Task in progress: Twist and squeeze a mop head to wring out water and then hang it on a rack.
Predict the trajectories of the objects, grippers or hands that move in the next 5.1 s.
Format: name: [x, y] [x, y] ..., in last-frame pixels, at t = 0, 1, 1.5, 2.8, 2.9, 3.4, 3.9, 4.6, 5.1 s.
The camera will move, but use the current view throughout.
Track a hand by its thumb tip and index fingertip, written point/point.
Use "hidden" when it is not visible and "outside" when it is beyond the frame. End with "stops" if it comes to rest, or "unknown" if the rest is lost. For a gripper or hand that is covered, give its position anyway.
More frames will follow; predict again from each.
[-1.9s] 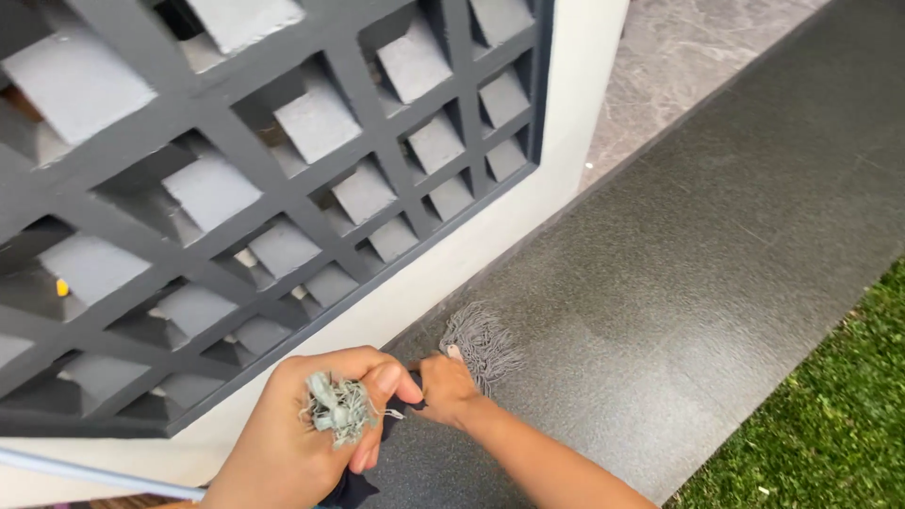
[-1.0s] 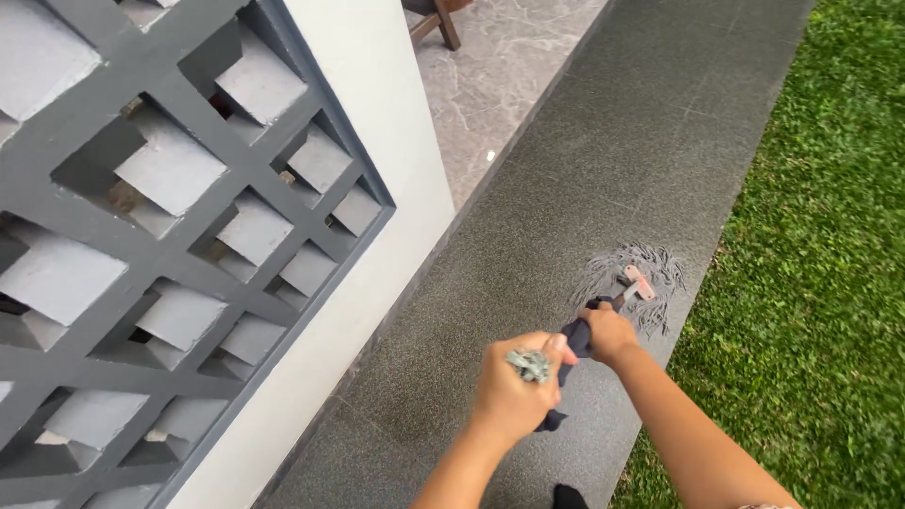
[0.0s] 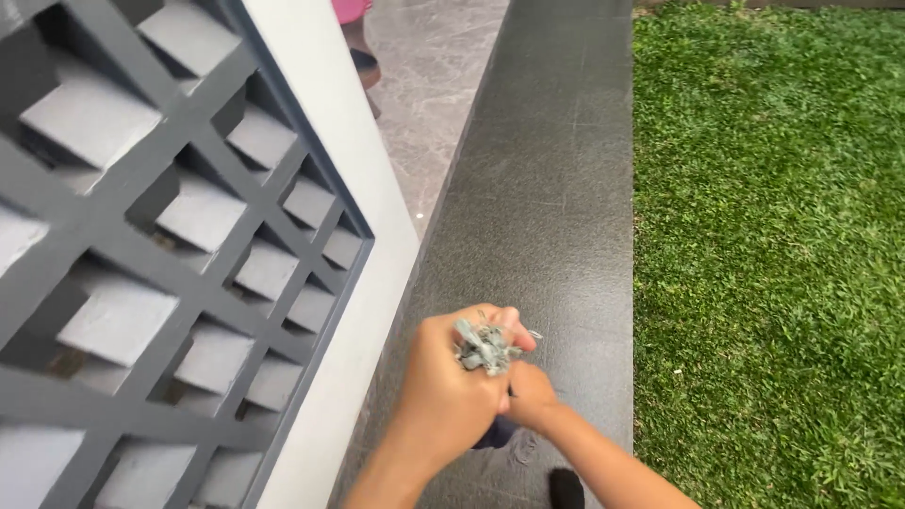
grey string mop with cloth-wrapped handle: [501, 423] [668, 179] [762, 273] [694, 381] [696, 396] outside outside outside outside
left hand: [515, 320]/[528, 358] [728, 77]/[727, 95] [899, 176]/[875, 200] [858, 371]/[825, 373] [838, 377]/[860, 401] outside outside outside outside
right hand: [485, 397]/[490, 380] [631, 215]/[634, 212] [719, 303]/[737, 297] [679, 363]/[686, 375] [679, 358]/[715, 361] outside outside outside outside

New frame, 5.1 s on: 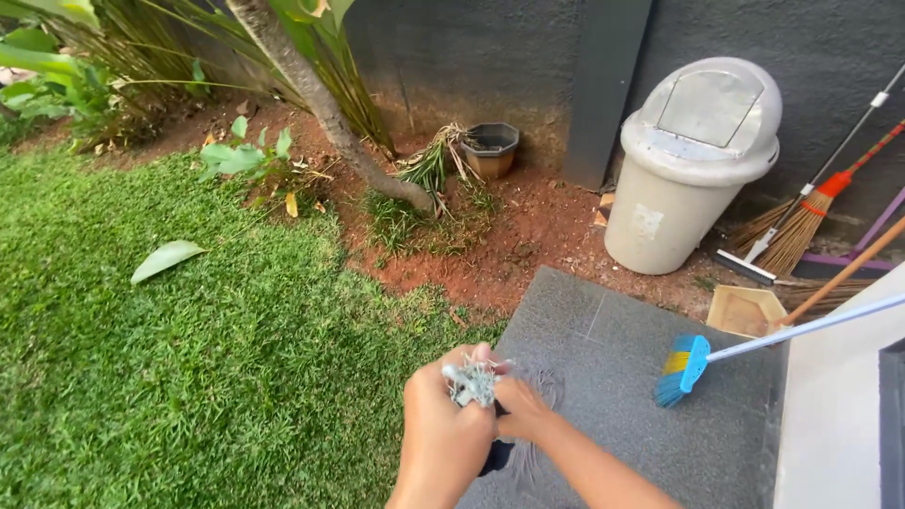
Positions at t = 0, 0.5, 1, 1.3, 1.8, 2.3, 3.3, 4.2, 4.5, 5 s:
grey string mop with cloth-wrapped handle: [501, 410] [524, 302] [521, 337] [516, 422] [600, 408] [604, 324] [538, 472] [743, 337] [829, 288] [743, 257]
blue broom with light blue handle: [799, 329] [799, 329] [799, 329] [799, 329] [799, 329] [799, 329] [799, 329] [799, 329] outside outside
left hand: [491, 352]/[503, 372] [520, 287]/[531, 303] [506, 302]/[519, 322] [526, 352]/[532, 385] [627, 362]/[628, 380] [608, 302]/[618, 322] [569, 388]/[580, 422] outside outside [795, 157]/[818, 161]
right hand: [482, 424]/[473, 395] [517, 302]/[519, 308] [511, 363]/[515, 347] [498, 434]/[502, 407] [555, 395]/[575, 382] [584, 341]/[581, 329] [513, 459]/[530, 457] [670, 335]/[684, 318] outside outside

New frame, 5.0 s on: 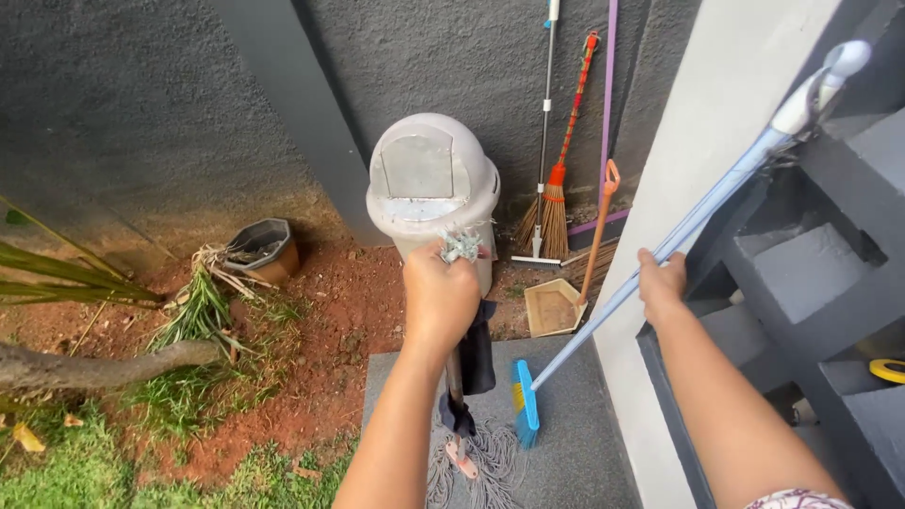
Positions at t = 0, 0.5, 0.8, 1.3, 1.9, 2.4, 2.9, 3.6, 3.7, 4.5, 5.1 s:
grey string mop with cloth-wrapped handle: [455, 385] [441, 401] [486, 355] [538, 273] [524, 278] [523, 276] [522, 281] [514, 281] [512, 287] [379, 454] [538, 425]
blue broom with light blue handle: [651, 266] [671, 243] [681, 217] [660, 201] [647, 211] [646, 212] [644, 217] [642, 212] [628, 212] stops
left hand: [463, 257]/[485, 252] [446, 267]/[469, 267] [515, 205]/[530, 209] [558, 174]/[569, 173] [544, 184]/[555, 181] [544, 184]/[556, 182] [542, 186]/[553, 184] [536, 178]/[549, 177] [537, 171]/[550, 171] [312, 431]/[336, 465] [530, 426]/[526, 464]
right hand: [640, 251]/[658, 254] [654, 234]/[666, 237] [664, 212]/[675, 214] [639, 210]/[659, 198] [626, 222]/[632, 228] [627, 223]/[633, 228] [624, 222]/[641, 227] [606, 241]/[626, 239] [572, 277]/[569, 262] [379, 438]/[392, 431] [524, 405]/[539, 382]

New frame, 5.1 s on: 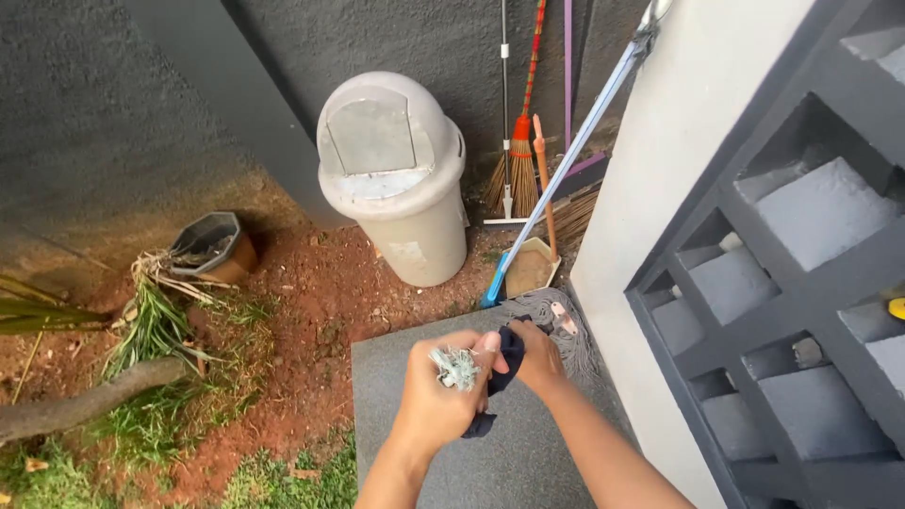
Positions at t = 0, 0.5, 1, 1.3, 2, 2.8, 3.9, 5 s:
grey string mop with cloth-wrapped handle: [509, 353] [530, 338] [508, 370] [397, 483] [372, 475] outside [575, 453] outside
left hand: [495, 338]/[497, 374] [540, 329]/[529, 360] [501, 392]/[498, 425] outside [321, 491]/outside outside [587, 478]/[590, 506] outside
right hand: [498, 348]/[507, 325] [511, 343]/[521, 331] [498, 365]/[505, 342] [401, 449]/[414, 436] [367, 432]/[387, 412] outside [546, 411]/[565, 384] [564, 493]/[580, 466]

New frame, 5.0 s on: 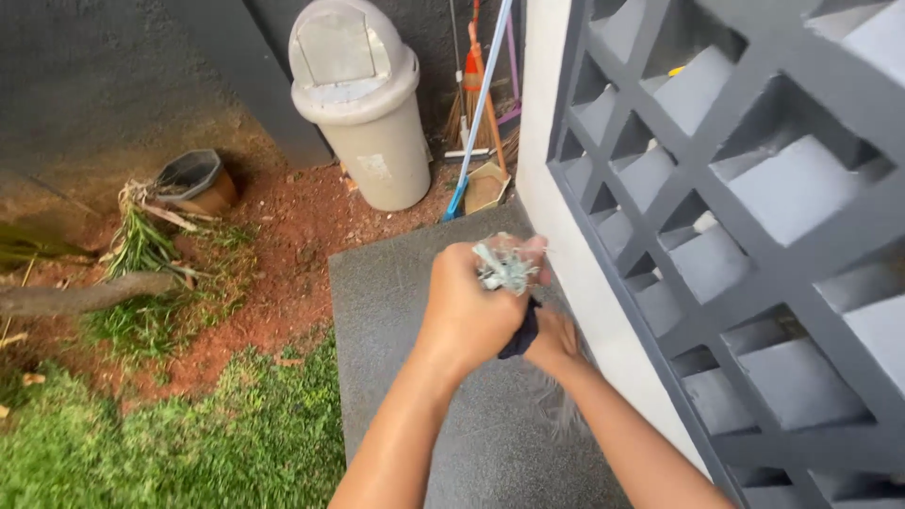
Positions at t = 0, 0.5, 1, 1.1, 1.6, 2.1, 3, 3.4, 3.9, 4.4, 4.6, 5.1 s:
grey string mop with cloth-wrapped handle: [523, 332] [490, 331] outside outside [475, 470] [489, 372] outside [268, 457] outside outside outside outside
left hand: [542, 248]/[539, 279] [471, 343]/[479, 346] outside outside [438, 438]/[455, 464] [471, 395]/[479, 418] outside [182, 499]/[214, 500] outside outside outside outside
right hand: [503, 318]/[518, 305] [479, 333]/[489, 331] outside outside [456, 408]/[464, 387] [501, 376]/[493, 348] outside [288, 410]/[280, 398] outside outside outside [506, 493]/[492, 467]

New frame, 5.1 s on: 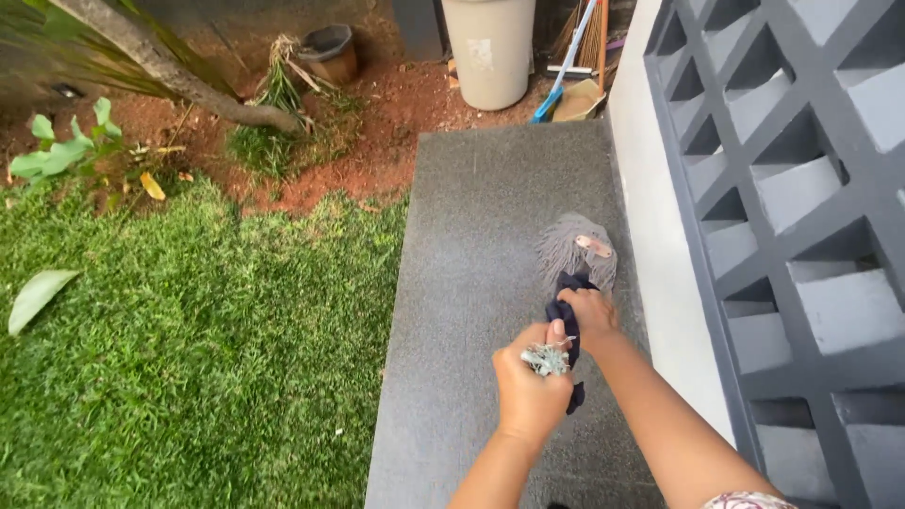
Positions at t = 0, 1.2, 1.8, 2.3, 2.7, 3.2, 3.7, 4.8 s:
grey string mop with cloth-wrapped handle: [563, 314] [624, 472] [591, 421] outside outside [331, 439] outside [616, 373]
left hand: [562, 323]/[563, 347] [676, 419]/[667, 460] [597, 462]/[597, 492] outside outside [236, 482]/[264, 499] outside [647, 412]/[633, 445]
right hand: [567, 322]/[562, 300] [572, 385]/[584, 348] [569, 391]/[579, 385] outside [363, 488]/[374, 462] [354, 407]/[353, 398] outside [598, 385]/[607, 366]

